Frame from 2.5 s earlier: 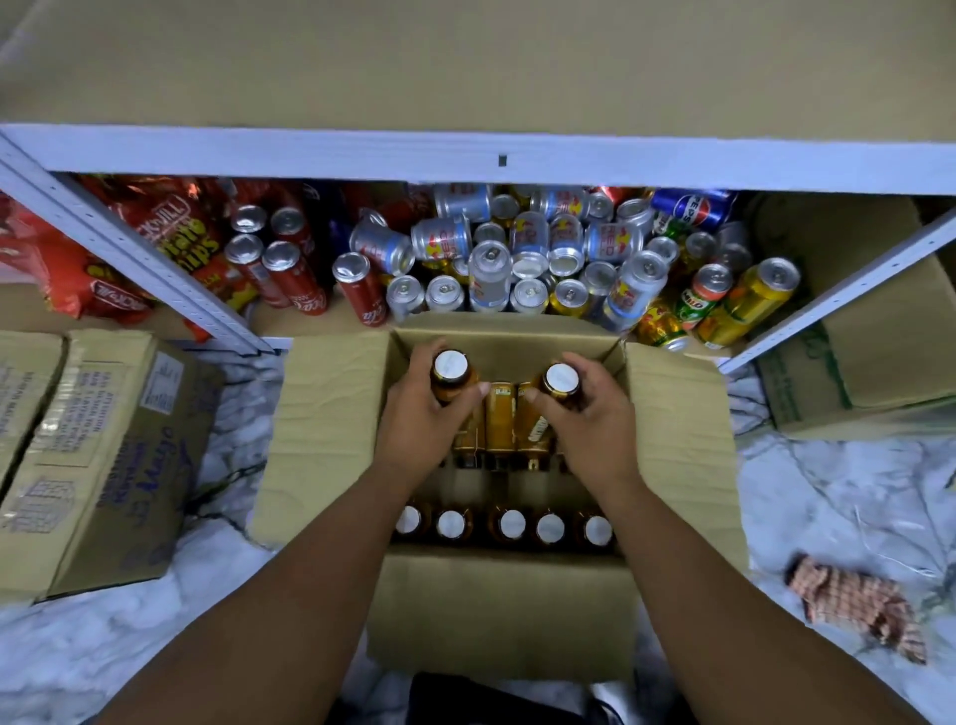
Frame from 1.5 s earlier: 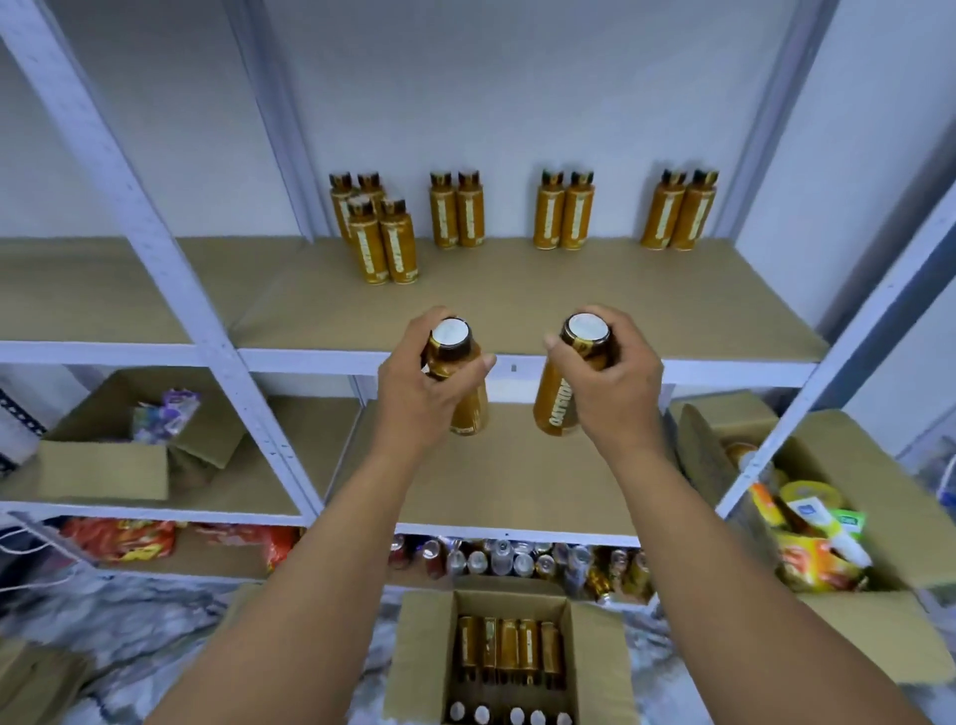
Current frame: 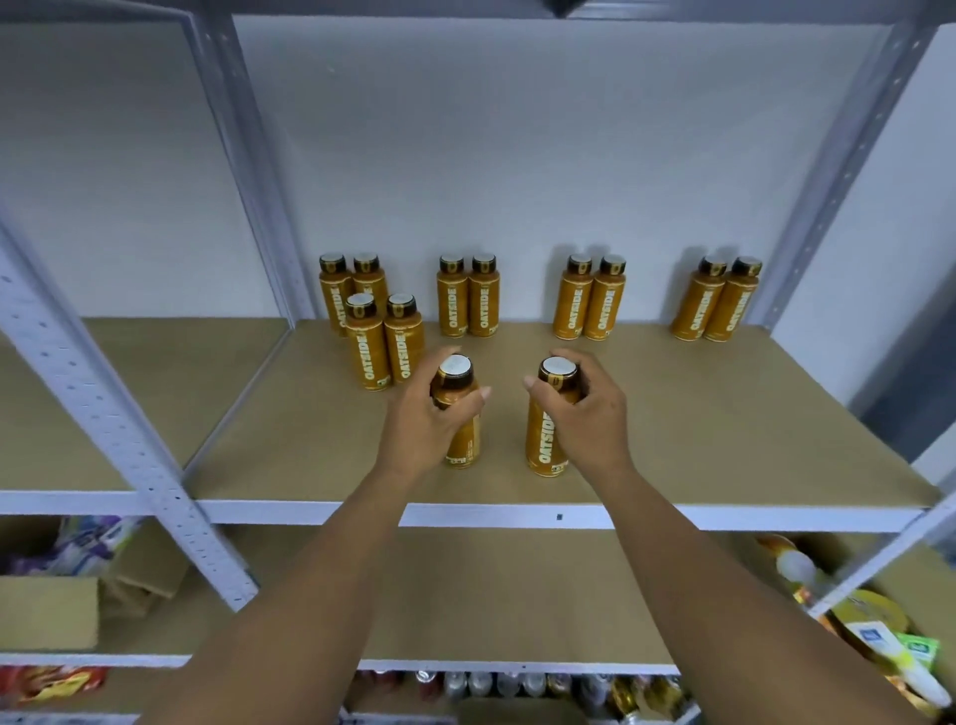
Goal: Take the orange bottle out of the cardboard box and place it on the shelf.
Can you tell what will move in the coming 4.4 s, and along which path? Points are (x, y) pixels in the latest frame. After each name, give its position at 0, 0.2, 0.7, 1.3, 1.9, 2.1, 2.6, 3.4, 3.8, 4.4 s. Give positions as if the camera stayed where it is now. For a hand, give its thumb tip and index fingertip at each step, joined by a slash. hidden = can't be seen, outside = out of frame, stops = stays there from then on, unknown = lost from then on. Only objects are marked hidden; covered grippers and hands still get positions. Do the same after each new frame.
orange Oatside bottle: (459, 410) (456, 406) (468, 394) (468, 392) (473, 392) (473, 392) (478, 395) (479, 395) (479, 397) (489, 382)
orange Oatside bottle: (551, 416) (553, 415) (531, 390) (530, 389) (528, 391) (528, 391) (521, 398) (523, 399) (524, 398) (531, 381)
left hand: (488, 387)/(459, 346) (491, 408)/(425, 336) (489, 418)/(433, 356) (482, 429)/(434, 363) (487, 428)/(436, 353) (484, 430)/(436, 354) (490, 430)/(444, 354) (492, 424)/(442, 345) (485, 400)/(471, 332) (494, 385)/(482, 321)
right hand: (529, 377)/(550, 353) (535, 406)/(578, 347) (523, 414)/(552, 358) (520, 420)/(556, 362) (520, 426)/(553, 361) (518, 424)/(557, 360) (516, 430)/(546, 362) (521, 421)/(559, 357) (512, 396)/(534, 333) (522, 382)/(543, 326)

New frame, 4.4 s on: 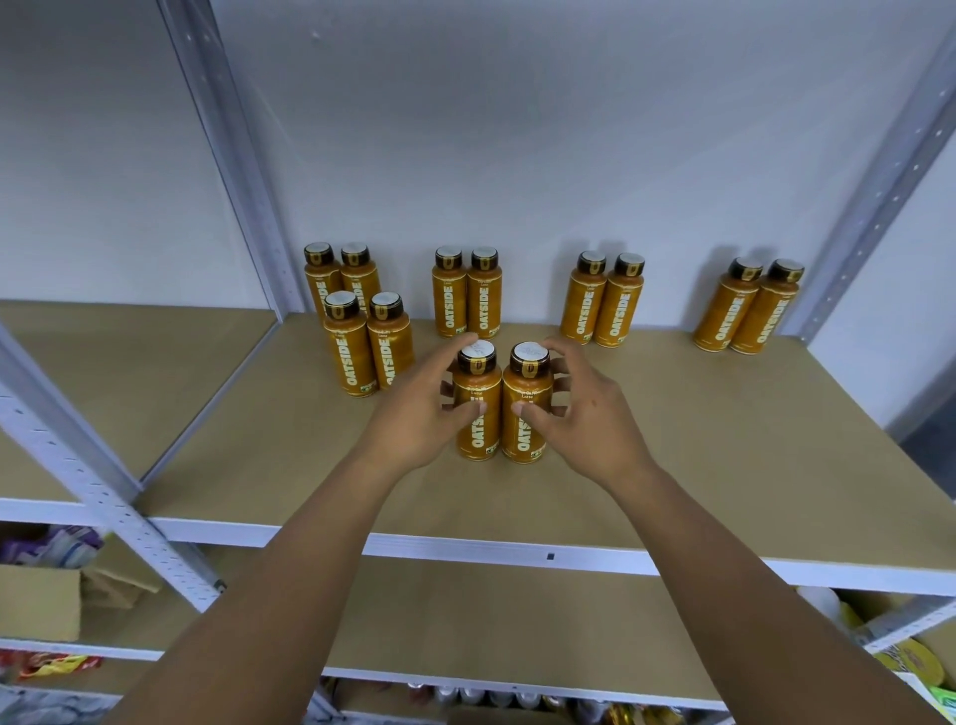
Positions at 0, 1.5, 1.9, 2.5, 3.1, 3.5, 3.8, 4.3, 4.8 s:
orange Oatside bottle: (478, 399) (495, 351) stops
orange Oatside bottle: (526, 401) (538, 351) stops
left hand: (483, 403)/(472, 330) (502, 349)/(493, 288) (501, 348)/(492, 287) (502, 349)/(493, 286) (503, 350)/(491, 282) (488, 402)/(444, 361) (500, 458)/(484, 439) (533, 626)/(509, 552) outside
right hand: (514, 403)/(541, 339) (530, 348)/(554, 294) (530, 348)/(552, 294) (530, 347)/(552, 293) (528, 352)/(553, 293) (546, 409)/(571, 373) (557, 461)/(567, 426) (590, 624)/(599, 553) outside

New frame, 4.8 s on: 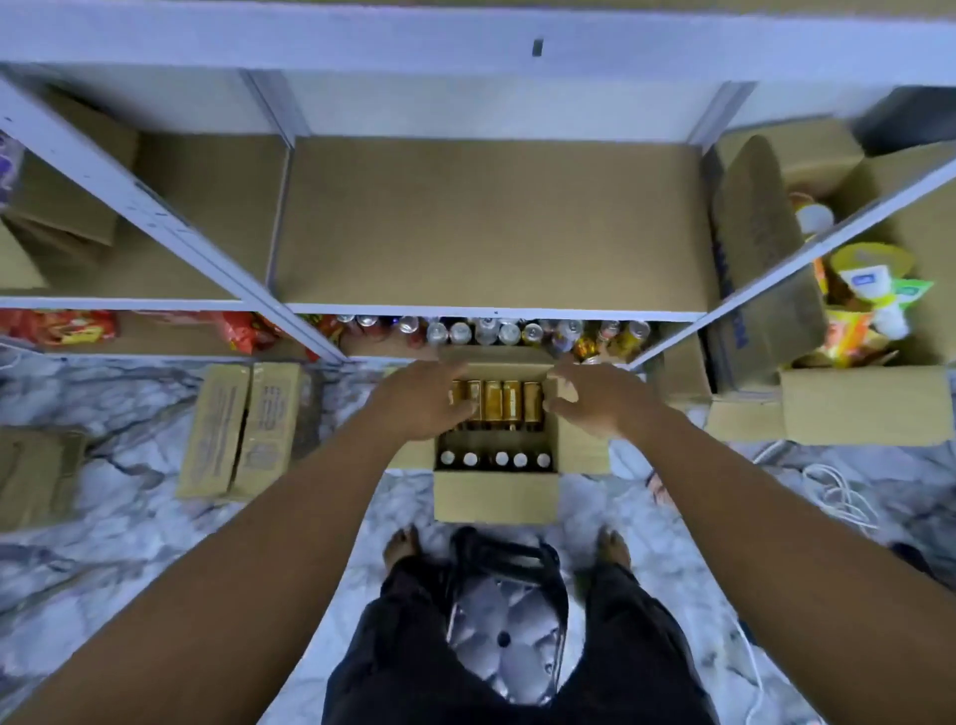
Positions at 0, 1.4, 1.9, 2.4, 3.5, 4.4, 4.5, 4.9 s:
orange Oatside bottle: (471, 459) (477, 444) (476, 425) (484, 382) hidden outside outside outside
orange Oatside bottle: (520, 460) (518, 436) (516, 423) (563, 374) outside outside outside outside
left hand: (473, 399)/(465, 363) (482, 446)/(480, 432) (486, 430)/(474, 417) (491, 369)/(474, 345) outside outside outside outside
right hand: (547, 396)/(549, 369) (514, 443)/(514, 430) (508, 430)/(515, 413) (554, 368)/(568, 343) outside outside outside outside

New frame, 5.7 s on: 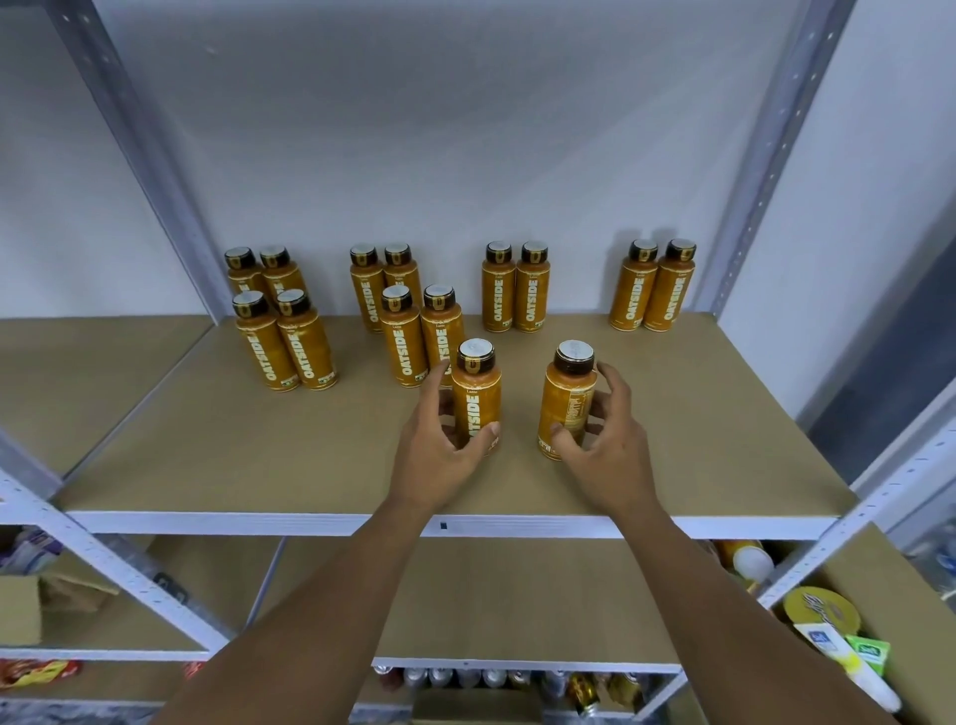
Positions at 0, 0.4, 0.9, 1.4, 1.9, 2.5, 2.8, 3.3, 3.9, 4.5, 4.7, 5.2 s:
orange Oatside bottle: (476, 395) (475, 394) (477, 395) (477, 396) (478, 395) (479, 395) (480, 396) (490, 399) (491, 400) (502, 393) (526, 376) (551, 340)
orange Oatside bottle: (568, 399) (561, 400) (559, 400) (556, 399) (553, 399) (551, 400) (546, 401) (542, 401) (540, 401) (550, 394) (571, 377) (590, 342)
left hand: (496, 424)/(440, 359) (492, 425)/(439, 361) (491, 424)/(439, 360) (492, 425)/(437, 359) (492, 424)/(440, 360) (492, 425)/(440, 361) (492, 429)/(439, 361) (502, 432)/(449, 361) (499, 411)/(465, 327) (508, 396)/(495, 330) (532, 379)/(519, 315) (560, 340)/(546, 283)
right hand: (550, 425)/(601, 363) (544, 423)/(600, 364) (543, 428)/(594, 372) (537, 429)/(595, 368) (540, 433)/(586, 368) (531, 435)/(584, 372) (533, 436)/(579, 369) (529, 437)/(571, 372) (529, 407)/(568, 336) (542, 396)/(570, 334) (563, 378)/(589, 321) (586, 338)/(607, 292)

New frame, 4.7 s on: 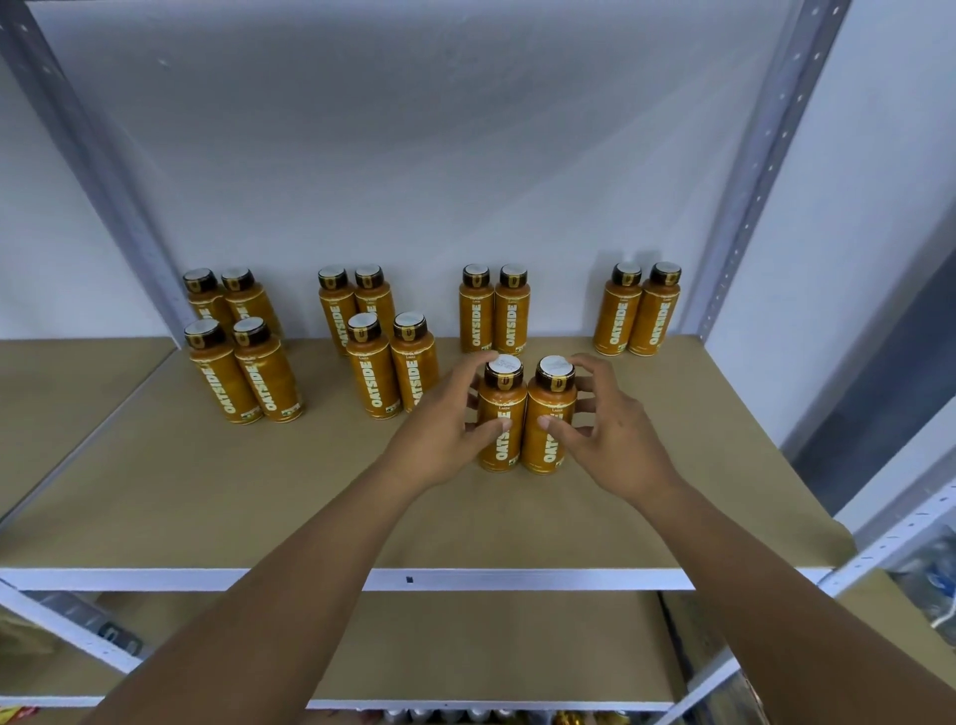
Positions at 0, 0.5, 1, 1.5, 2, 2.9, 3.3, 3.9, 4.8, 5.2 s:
orange Oatside bottle: (502, 413) (529, 371) (528, 367) stops
orange Oatside bottle: (550, 414) (571, 373) (570, 367) stops
left hand: (508, 418)/(493, 349) (538, 372)/(524, 311) (538, 368)/(523, 309) (535, 365)/(519, 306) (534, 365)/(519, 306) (524, 470)/(504, 438) (490, 612)/(475, 542) outside outside outside
right hand: (540, 417)/(568, 355) (566, 371)/(588, 321) (564, 367)/(585, 315) (561, 362)/(582, 312) (560, 363)/(581, 312) (568, 465)/(582, 445) (551, 581)/(574, 535) outside outside outside

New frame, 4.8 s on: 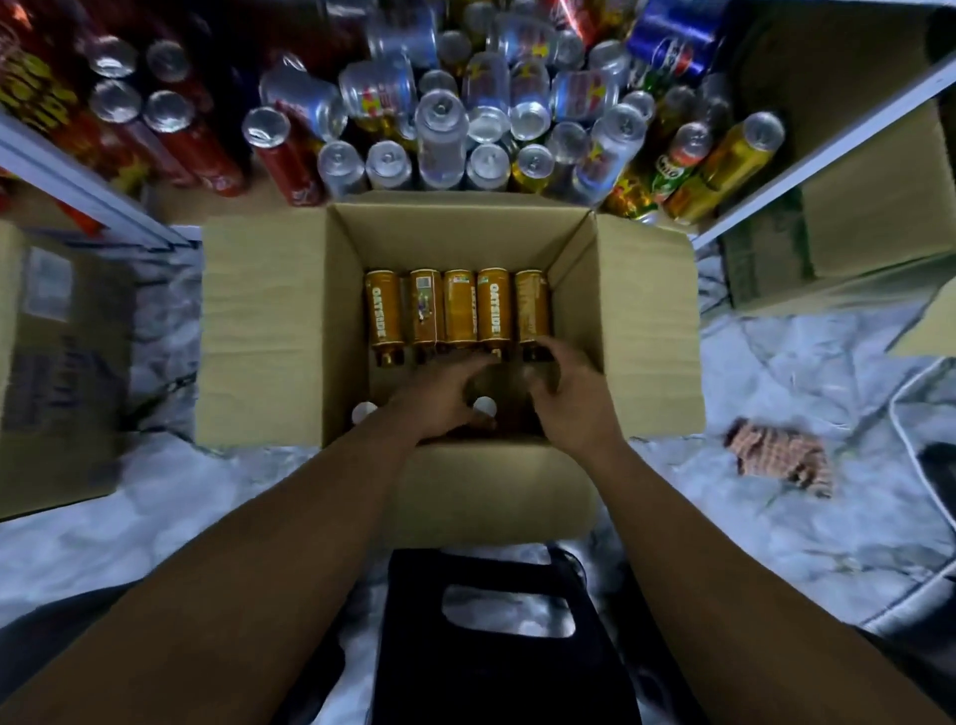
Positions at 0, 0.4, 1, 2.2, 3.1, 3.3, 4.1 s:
orange Oatside bottle: (484, 410) (454, 382) (410, 305) hidden hidden hidden hidden
left hand: (492, 417)/(496, 359) (465, 393)/(470, 368) (435, 313)/(413, 285) unknown
right hand: (530, 368)/(536, 336) (532, 410)/(527, 389) (513, 307)/(543, 282) unknown

